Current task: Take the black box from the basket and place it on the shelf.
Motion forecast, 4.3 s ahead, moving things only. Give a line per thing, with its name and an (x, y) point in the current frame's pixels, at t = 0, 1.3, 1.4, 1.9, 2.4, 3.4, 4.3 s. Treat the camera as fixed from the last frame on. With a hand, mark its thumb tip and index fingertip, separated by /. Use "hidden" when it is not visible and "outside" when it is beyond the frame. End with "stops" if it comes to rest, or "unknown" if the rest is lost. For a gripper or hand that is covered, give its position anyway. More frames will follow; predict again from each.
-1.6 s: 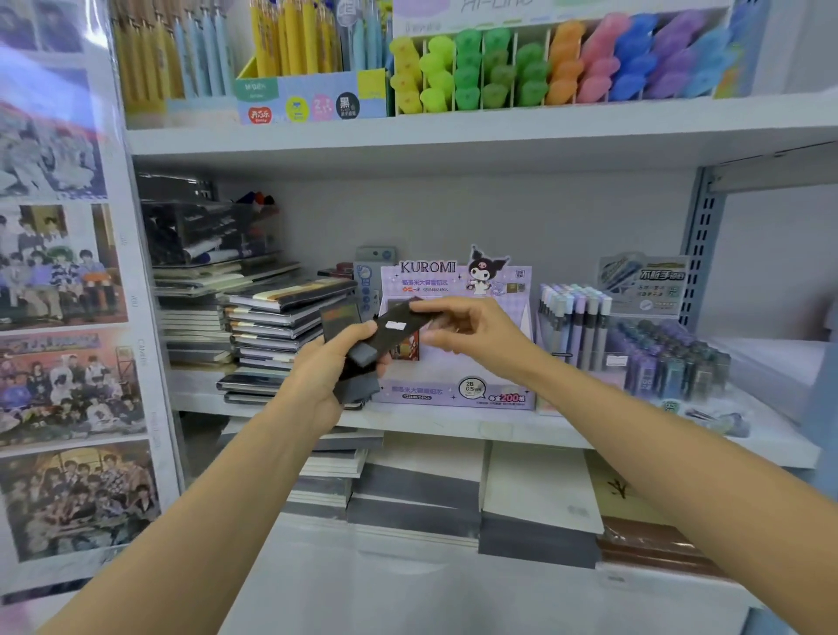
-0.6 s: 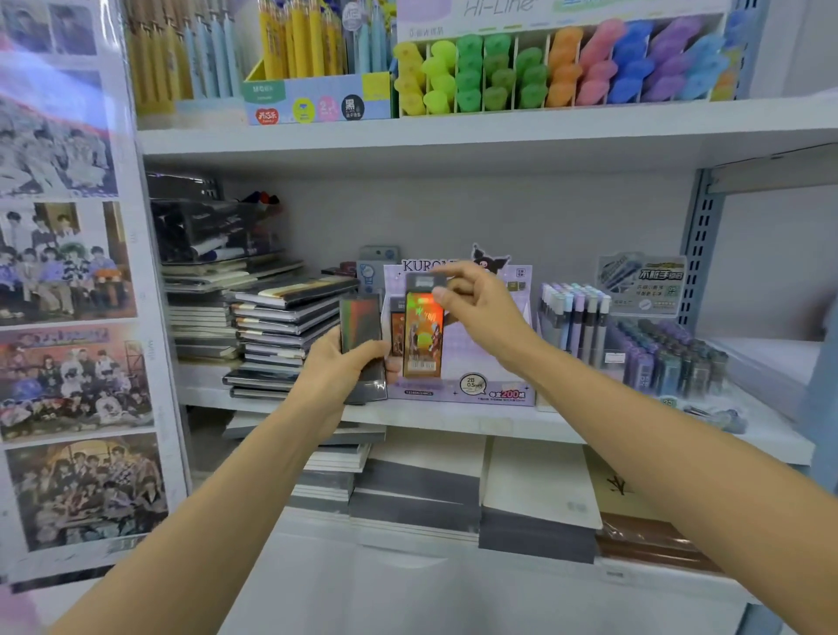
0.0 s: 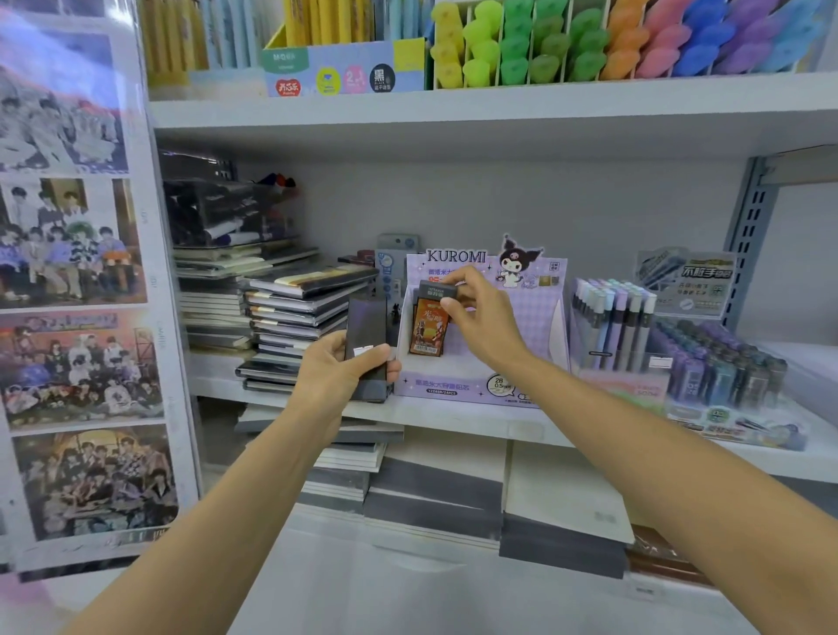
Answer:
black lead box with fiery artwork: (367, 347) (416, 337) (416, 336) (429, 317) (449, 324) (425, 327) hidden
left hand: (387, 348)/(381, 343) (413, 344)/(402, 339) (406, 341)/(402, 330) (428, 319)/(431, 341) (429, 382)/(421, 354) (418, 426)/(412, 378) outside
right hand: (445, 301)/(443, 289) (448, 307)/(445, 278) (456, 314)/(445, 285) (465, 338)/(461, 332) (456, 288)/(451, 274) (429, 311)/(427, 294) outside

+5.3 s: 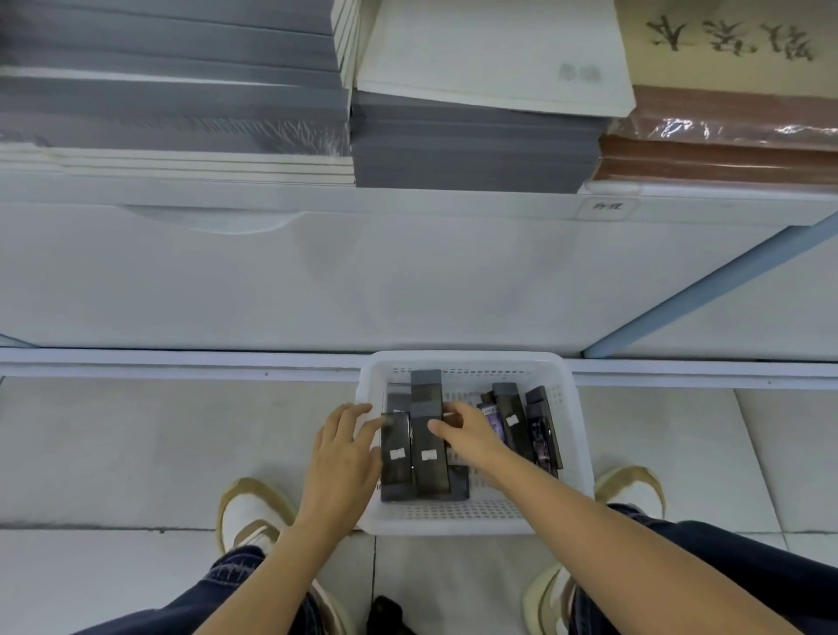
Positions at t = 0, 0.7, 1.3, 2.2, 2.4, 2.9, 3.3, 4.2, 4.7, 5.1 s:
black lead box with dark character artwork: (428, 435) (447, 394) (420, 347) hidden hidden hidden hidden hidden hidden hidden
black lead box with purple artwork: hidden (374, 416) (351, 365) hidden hidden hidden hidden hidden hidden hidden
black lead box with fiery artwork: hidden (351, 381) (339, 315) outside outside outside outside outside outside outside
left hand: (370, 452)/(379, 424) (380, 389)/(397, 397) (398, 338)/(388, 332) unknown
right hand: (428, 422)/(432, 405) (440, 368)/(434, 368) (448, 264)/(414, 270) unknown

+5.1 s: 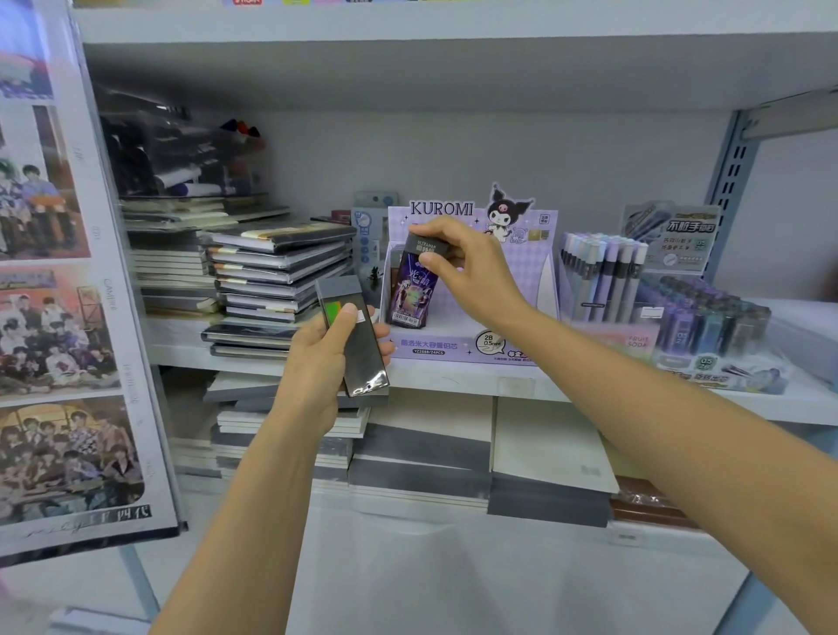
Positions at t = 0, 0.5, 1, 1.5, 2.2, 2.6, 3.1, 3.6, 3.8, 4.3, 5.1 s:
black lead box with fiery artwork: (354, 336) (356, 337) (365, 337) (438, 306) (430, 273) (408, 289) (404, 295) (398, 291) stops
left hand: (351, 304)/(369, 313) (355, 305)/(373, 315) (370, 308)/(386, 317) (457, 328)/(451, 297) (405, 371)/(394, 333) (398, 375)/(393, 333) (397, 383)/(389, 330) outside/(459, 625) outside outside outside
right hand: (427, 256)/(415, 231) (412, 260)/(396, 238) (414, 252)/(407, 225) (442, 265)/(448, 250) (446, 251)/(447, 238) (411, 271)/(407, 246) (418, 285)/(412, 250) (503, 616)/(497, 627) outside outside outside

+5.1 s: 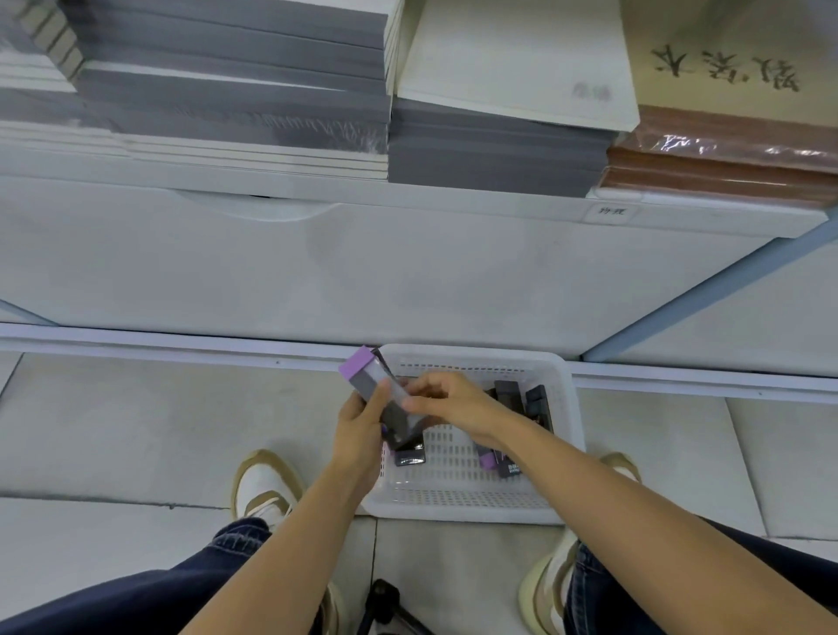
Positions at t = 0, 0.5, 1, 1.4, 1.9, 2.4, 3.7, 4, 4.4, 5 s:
black lead box with orange artwork: (410, 450) (405, 426) (418, 413) (410, 395) (409, 378) (397, 273) hidden hidden hidden hidden
purple Kuromi lead box: hidden hidden (397, 416) (385, 395) (378, 378) (311, 256) hidden hidden hidden hidden
purple Kuromi lead box: (380, 390) (337, 408) (346, 407) (350, 391) (329, 374) (179, 283) hidden hidden hidden hidden
purple Kuromi lead box: hidden hidden hidden hidden (369, 417) (291, 321) hidden hidden hidden hidden
black lead box with brown artwork: (399, 432) (352, 454) (361, 455) (370, 440) hidden hidden hidden hidden hidden hidden
left hand: (387, 379)/(398, 377) (357, 401)/(352, 405) (365, 401)/(356, 395) (382, 380)/(379, 369) (386, 371)/(380, 350) (305, 263)/(279, 234) unknown
right hand: (399, 403)/(398, 398) (393, 419)/(414, 407) (408, 405)/(415, 395) (401, 387)/(397, 377) (395, 364)/(384, 353) (378, 233)/(373, 173) unknown

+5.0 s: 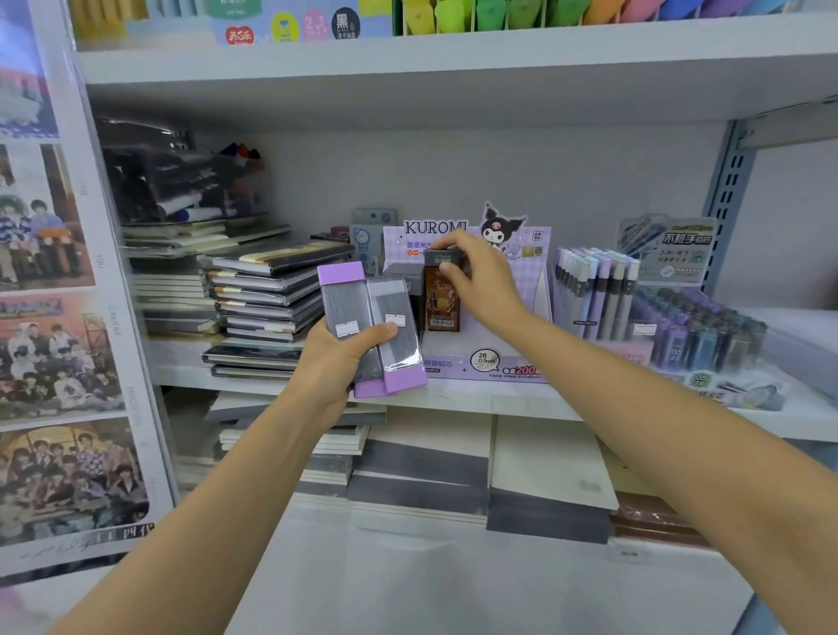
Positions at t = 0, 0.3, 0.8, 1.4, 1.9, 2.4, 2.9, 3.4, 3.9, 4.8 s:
purple Kuromi lead box: (397, 335) (396, 333) (398, 331) (404, 332) (453, 340) (487, 339) (535, 307) (505, 265) (482, 287) (481, 297)
purple Kuromi lead box: (348, 319) (347, 318) (347, 318) (353, 317) (373, 315) (375, 305) (397, 302) (372, 299) (375, 309) (388, 315)
purple Kuromi lead box: (371, 372) (370, 370) (370, 369) (376, 372) (408, 362) (413, 348) (423, 364) (399, 351) (399, 355) (406, 364)
left hand: (395, 326)/(378, 307) (394, 325)/(378, 306) (396, 324)/(380, 304) (404, 326)/(390, 303) (427, 317)/(411, 307) (433, 305)/(412, 294) (459, 317)/(431, 302) (425, 305)/(415, 300) (419, 317)/(408, 308) (433, 322)/(418, 307)
right hand: (444, 265)/(435, 249) (446, 266)/(439, 252) (441, 271)/(434, 259) (413, 282)/(423, 272) (459, 322)/(451, 308) (505, 370)/(465, 323) (530, 287)/(528, 288) (510, 247)/(506, 238) (489, 269)/(486, 260) (483, 284)/(479, 269)

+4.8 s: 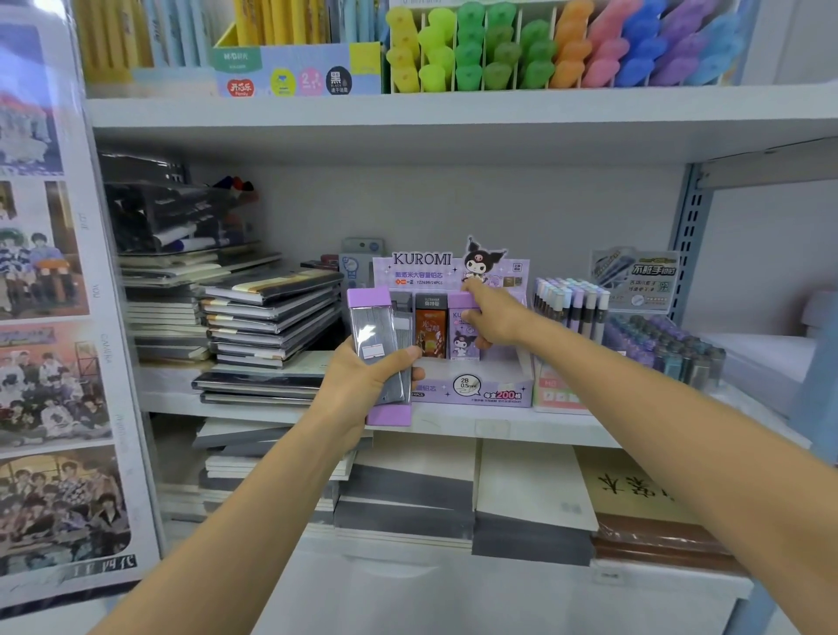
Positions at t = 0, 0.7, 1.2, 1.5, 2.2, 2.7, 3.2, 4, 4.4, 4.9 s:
purple Kuromi lead box: (463, 325) (475, 347) (475, 347) (475, 347) (475, 347) hidden hidden hidden hidden hidden
purple Kuromi lead box: (376, 343) (402, 362) (465, 362) (486, 363) (502, 305) (475, 327) (470, 331) (519, 331) (519, 331) hidden
purple Kuromi lead box: (393, 390) (402, 417) (422, 411) (426, 400) (405, 388) (401, 383) (404, 380) (450, 345) (457, 331) (471, 334)
black lead box with brown artwork: hidden hidden hidden hidden hidden (370, 368) (372, 363) (409, 397) (411, 365) (414, 349)
left hand: (418, 350)/(404, 335) (443, 375)/(425, 360) (450, 343)/(455, 364) (463, 353)/(468, 370) (421, 382)/(425, 370) (414, 366)/(410, 352) (420, 369)/(412, 353) (448, 358)/(435, 353) (397, 290)/(452, 329) (461, 355)/(445, 344)
right hand: (466, 312)/(462, 298) (430, 281)/(427, 290) (459, 310)/(453, 305) (458, 301)/(465, 313) (513, 277)/(499, 249) (482, 305)/(462, 288) (479, 309)/(468, 290) (484, 301)/(471, 286) (501, 344)/(485, 333) (498, 317)/(478, 300)

